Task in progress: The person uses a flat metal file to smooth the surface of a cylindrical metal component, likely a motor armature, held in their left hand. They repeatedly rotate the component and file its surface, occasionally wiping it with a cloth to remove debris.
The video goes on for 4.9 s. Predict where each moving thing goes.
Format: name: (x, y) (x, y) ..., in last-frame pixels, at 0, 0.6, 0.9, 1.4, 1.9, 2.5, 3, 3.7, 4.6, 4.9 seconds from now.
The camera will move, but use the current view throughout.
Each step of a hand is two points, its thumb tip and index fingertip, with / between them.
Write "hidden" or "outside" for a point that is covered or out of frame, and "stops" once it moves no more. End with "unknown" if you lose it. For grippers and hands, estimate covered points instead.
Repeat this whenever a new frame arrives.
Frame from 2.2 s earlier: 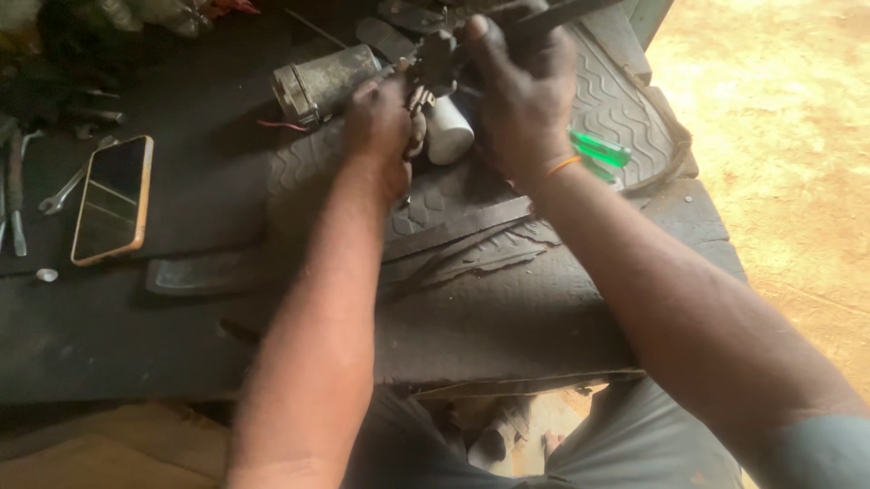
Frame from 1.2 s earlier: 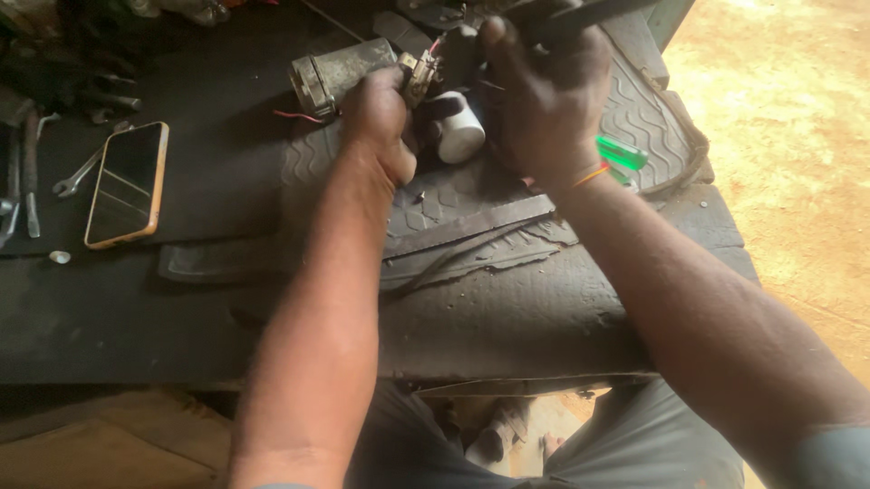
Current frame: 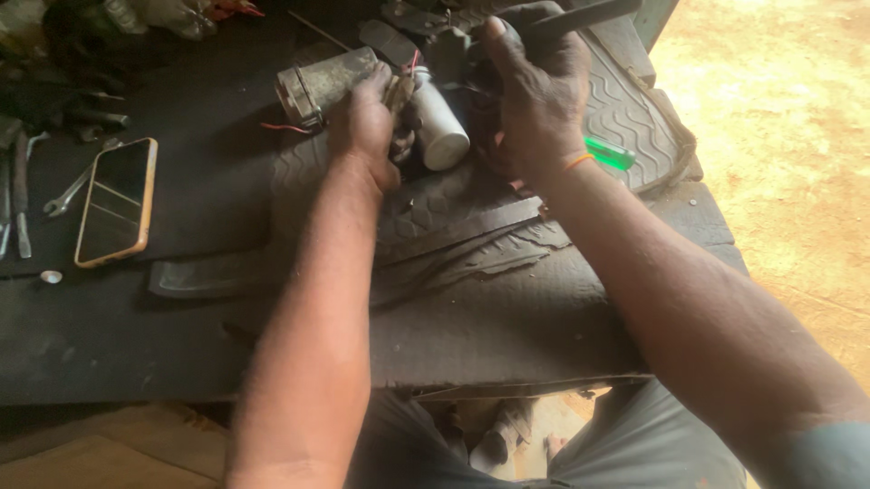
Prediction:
dark-handled wire brush: (537, 30) (533, 18) (497, 61) (490, 62) (519, 31) (480, 49) (466, 56) (464, 75) (514, 42) (465, 91)
left hand: (383, 63)/(406, 85) (392, 62)/(421, 82) (385, 68)/(406, 77) (385, 66)/(416, 75) (376, 47)/(394, 66) (359, 54)/(384, 63) (360, 52)/(381, 63) (387, 64)/(406, 81) (384, 58)/(410, 50) (375, 58)/(398, 63)
right hand: (493, 24)/(499, 24) (507, 11)/(516, 16) (448, 62)/(458, 67) (441, 76)/(450, 81) (475, 36)/(486, 18) (442, 70)/(442, 62) (434, 78)/(441, 78) (425, 82)/(432, 74) (453, 49)/(461, 42) (418, 119)/(419, 99)

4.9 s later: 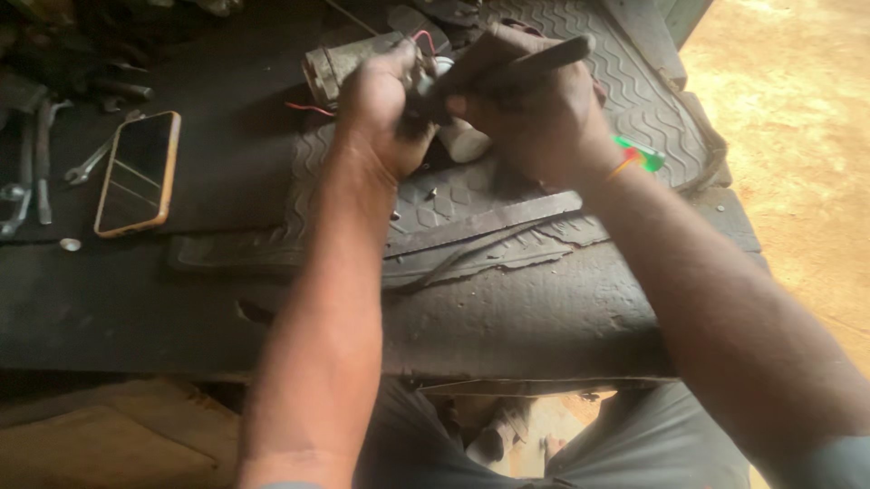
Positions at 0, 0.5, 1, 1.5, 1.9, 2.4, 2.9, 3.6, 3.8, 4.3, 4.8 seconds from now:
small metal component with red wire: (421, 77) (418, 63) (414, 72) (413, 76) (415, 75) (446, 71) (457, 59) (455, 72) (451, 89) (441, 83) (458, 77)
dark-handled wire brush: (503, 75) (520, 47) (514, 53) (508, 66) (528, 53) (600, 18) (640, 13) (623, 17) (609, 21) (599, 20) (595, 10)
left hand: (404, 38)/(428, 45) outside/(429, 26) (356, 3)/(418, 33) outside/(436, 3) (358, 8)/(412, 30) (384, 6)/(442, 35) (431, 40)/(438, 26) (444, 34)/(438, 40) (470, 58)/(449, 57) (459, 62)/(437, 43) (467, 65)/(460, 53)
right hand: (452, 101)/(455, 81) (462, 86)/(465, 62) (472, 93)/(464, 89) (474, 102)/(469, 88) (484, 87)/(480, 75) (551, 40)/(541, 26) (619, 8)/(628, 1) (579, 30)/(593, 8) (563, 41)/(572, 29) (564, 36)/(570, 49) (567, 14)/(566, 4)

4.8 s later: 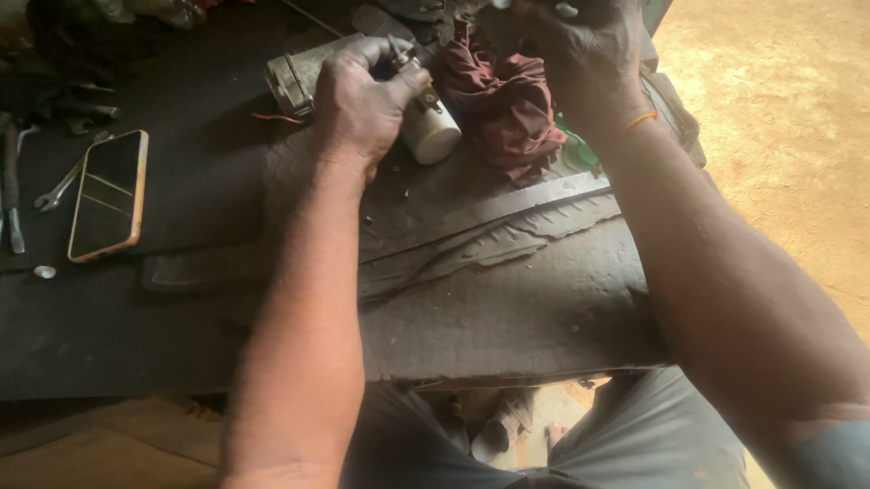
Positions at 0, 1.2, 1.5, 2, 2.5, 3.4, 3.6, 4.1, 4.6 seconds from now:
small metal component with red wire: (419, 82) (413, 76) (411, 81) (412, 83) (401, 92) (421, 76) (426, 76) (434, 80) (437, 82)
dark-handled wire brush: (551, 7) (523, 42) (516, 57) (523, 32) (524, 94) (522, 98) (522, 98) hidden hidden
long flat metal file: (487, 212) (487, 212) (487, 212) (487, 212) (487, 212) (613, 73) (596, 74) (571, 17) (535, 36)
left hand: (426, 69)/(419, 57) (423, 79)/(420, 75) (420, 76)/(419, 71) (419, 74)/(416, 71) (406, 84)/(406, 68) (430, 69)/(431, 47) (434, 69)/(433, 55) (442, 72)/(437, 56) (443, 70)/(434, 59)
right hand: (521, 12)/(520, 3) (459, 83)/(452, 71) (458, 93)/(466, 69) (505, 48)/(499, 54) (502, 183)/(483, 172) (575, 136)/(553, 122) (569, 184)/(545, 180) (489, 78)/(480, 72) (473, 96)/(475, 91)

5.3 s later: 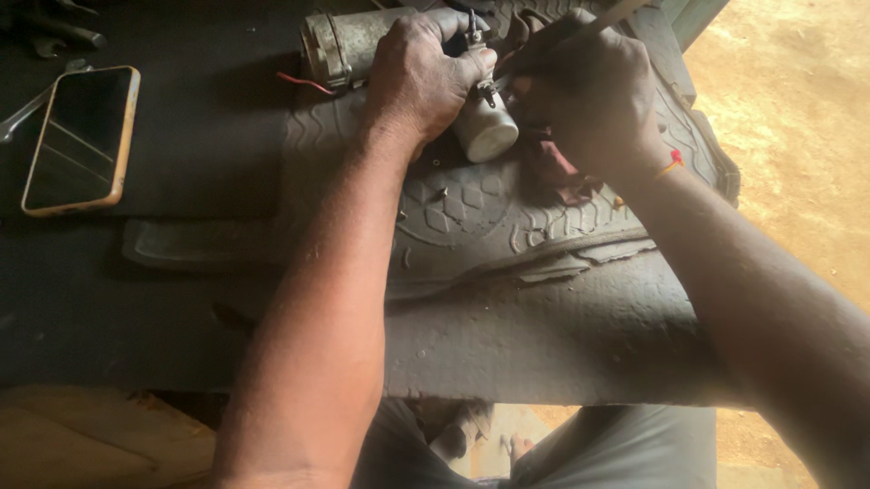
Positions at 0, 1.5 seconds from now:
long flat metal file: (595, 27) (577, 24)

